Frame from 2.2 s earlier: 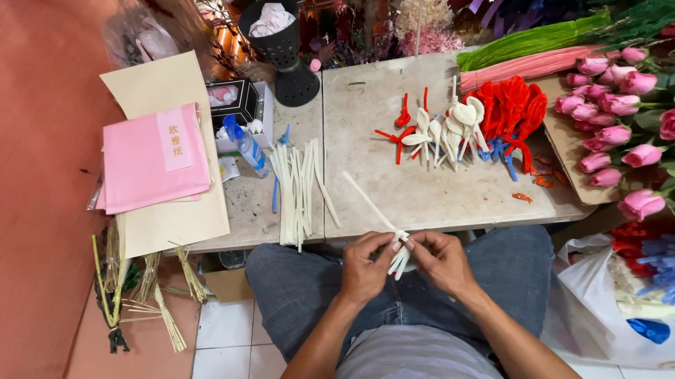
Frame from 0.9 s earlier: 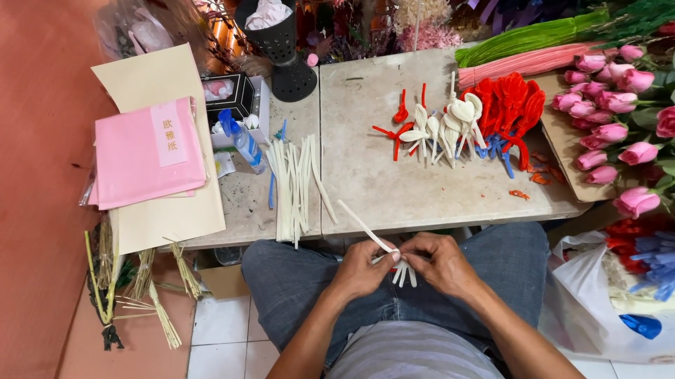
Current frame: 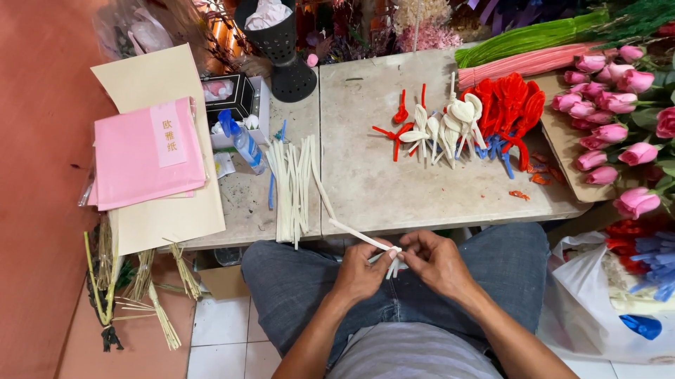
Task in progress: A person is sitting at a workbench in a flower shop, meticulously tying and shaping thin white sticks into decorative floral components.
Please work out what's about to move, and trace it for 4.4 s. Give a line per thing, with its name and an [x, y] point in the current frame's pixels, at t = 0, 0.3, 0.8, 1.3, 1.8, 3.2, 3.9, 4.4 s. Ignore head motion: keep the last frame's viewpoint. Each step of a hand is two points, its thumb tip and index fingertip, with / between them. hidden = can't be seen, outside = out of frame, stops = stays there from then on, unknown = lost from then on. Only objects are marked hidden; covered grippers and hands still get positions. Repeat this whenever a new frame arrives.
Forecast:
white pipe-cleaner petal bundle: [395, 254] [399, 259] [393, 269] [377, 261] [406, 287] [405, 232] [392, 239] [404, 251]
left hand: [394, 253]/[396, 249] [396, 258]/[401, 258] [397, 268]/[397, 267] [379, 255]/[380, 256] [410, 288]/[403, 300] [400, 245]/[402, 250] [392, 239]/[395, 245] [401, 249]/[407, 250]
right hand: [402, 257]/[401, 249] [405, 257]/[404, 260] [403, 267]/[400, 270] [440, 266]/[435, 269] [417, 215]/[413, 211] [402, 233]/[393, 236] [409, 240]/[402, 232] [411, 253]/[408, 255]

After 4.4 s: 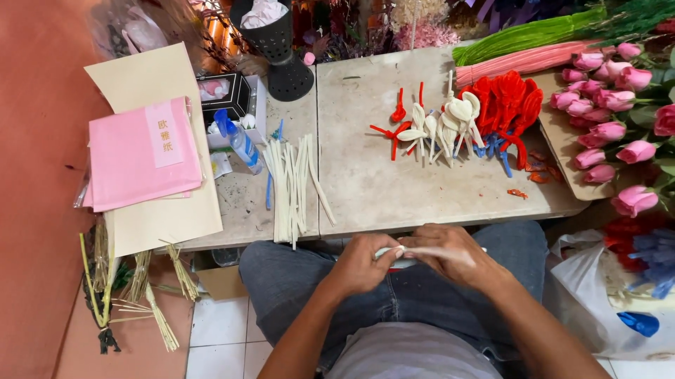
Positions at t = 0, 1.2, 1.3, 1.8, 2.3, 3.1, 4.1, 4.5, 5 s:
white pipe-cleaner petal bundle: [402, 251] [404, 241] [404, 242] [410, 254] [405, 238] [409, 239] [406, 240] [407, 241] [412, 243]
left hand: [399, 248]/[405, 249] [398, 241]/[403, 242] [400, 244]/[405, 244] [407, 259]/[411, 262] [399, 235]/[402, 226] [400, 252]/[399, 247] [404, 260]/[400, 254] [402, 259]/[399, 254] [403, 262]/[405, 263]
right hand: [409, 252]/[406, 255] [405, 248]/[414, 252] [405, 248]/[415, 250] [429, 189]/[425, 200] [401, 251]/[401, 251] [408, 242]/[408, 248] [401, 246]/[405, 250] [402, 249]/[405, 249] [411, 232]/[414, 243]

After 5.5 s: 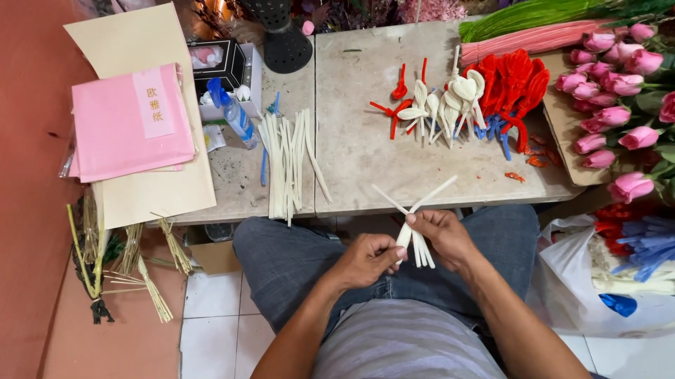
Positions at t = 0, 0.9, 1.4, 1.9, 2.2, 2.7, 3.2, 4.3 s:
left hand: [406, 250]/[401, 261] [402, 240]/[402, 256] [405, 230]/[405, 231] [401, 225]/[395, 225] [396, 217]/[397, 219] [398, 228]/[401, 221] [396, 237]/[399, 235] [398, 243]/[401, 245]
right hand: [405, 214]/[410, 232] [407, 229]/[409, 231] [406, 241]/[410, 244] [407, 228]/[413, 229] [402, 231]/[403, 232] [399, 223]/[402, 226] [402, 217]/[404, 222] [408, 232]/[406, 226]

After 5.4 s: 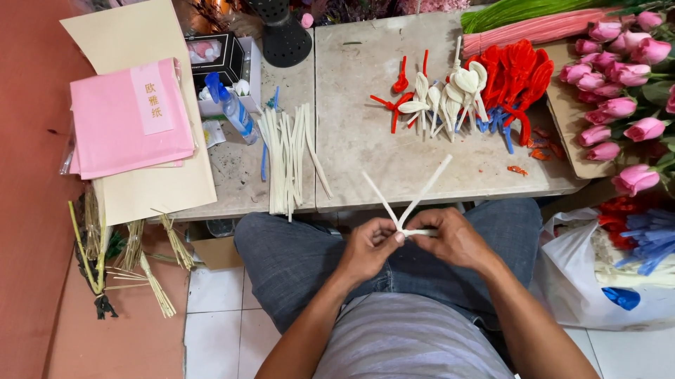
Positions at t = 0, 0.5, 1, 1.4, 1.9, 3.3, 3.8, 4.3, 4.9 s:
white pipe-cleaner petal bundle: [402, 231] [393, 221] [401, 215] [399, 214] [403, 212] [409, 221] [410, 226] [407, 221] [412, 220]
left hand: [404, 237]/[400, 231] [392, 219]/[389, 219] [399, 221]/[397, 214] [393, 219]/[394, 218] [400, 222]/[401, 226] [400, 236]/[400, 244] [405, 248]/[401, 258] [397, 237]/[399, 249] [403, 237]/[406, 243]
right hand: [410, 238]/[405, 232] [400, 231]/[397, 223] [403, 223]/[403, 223] [399, 219]/[402, 217] [401, 213]/[404, 212] [416, 208]/[417, 219] [412, 216]/[414, 228] [413, 221]/[414, 223] [412, 230]/[418, 227]

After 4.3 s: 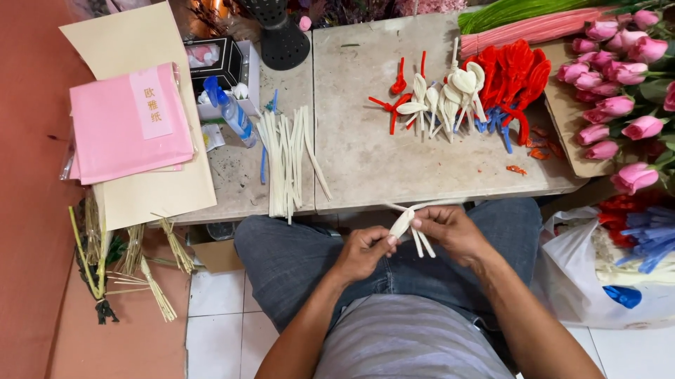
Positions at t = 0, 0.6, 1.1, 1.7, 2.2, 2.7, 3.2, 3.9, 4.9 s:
left hand: [396, 238]/[397, 249] [401, 238]/[404, 243] [404, 236]/[408, 238] [400, 240]/[401, 249] [393, 230]/[399, 235] [397, 233]/[401, 238] [397, 234]/[401, 240] [396, 227]/[401, 232] [395, 236]/[396, 240]
right hand: [412, 222]/[412, 223] [411, 230]/[417, 227] [404, 227]/[411, 226] [406, 211]/[406, 215] [405, 224]/[404, 221] [402, 225]/[402, 219] [404, 203]/[410, 209] [404, 224]/[404, 220] [400, 215]/[403, 215]

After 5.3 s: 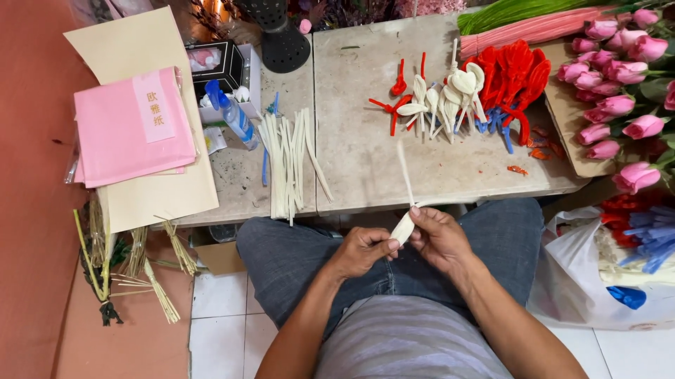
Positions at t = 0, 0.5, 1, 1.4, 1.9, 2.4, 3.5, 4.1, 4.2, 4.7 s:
white pipe-cleaner petal bundle: [405, 224] [404, 216] [390, 204] [383, 196] [387, 196] [385, 205] [391, 214] [393, 218] stops
left hand: [400, 243]/[397, 255] [401, 232]/[401, 244] [396, 218]/[402, 223] [393, 210]/[399, 218] [395, 211]/[403, 220] [394, 210]/[400, 211] [384, 200]/[392, 203] [388, 205]/[391, 212] [395, 205]/[396, 211] [392, 203]/[396, 207]
right hand: [409, 209]/[410, 218] [411, 207]/[408, 214] [394, 227]/[386, 213] [395, 221]/[391, 207] [395, 221]/[394, 210] [402, 225]/[397, 219] [399, 233]/[396, 247] [401, 236]/[401, 252] [400, 239]/[401, 249] [401, 227]/[393, 243]

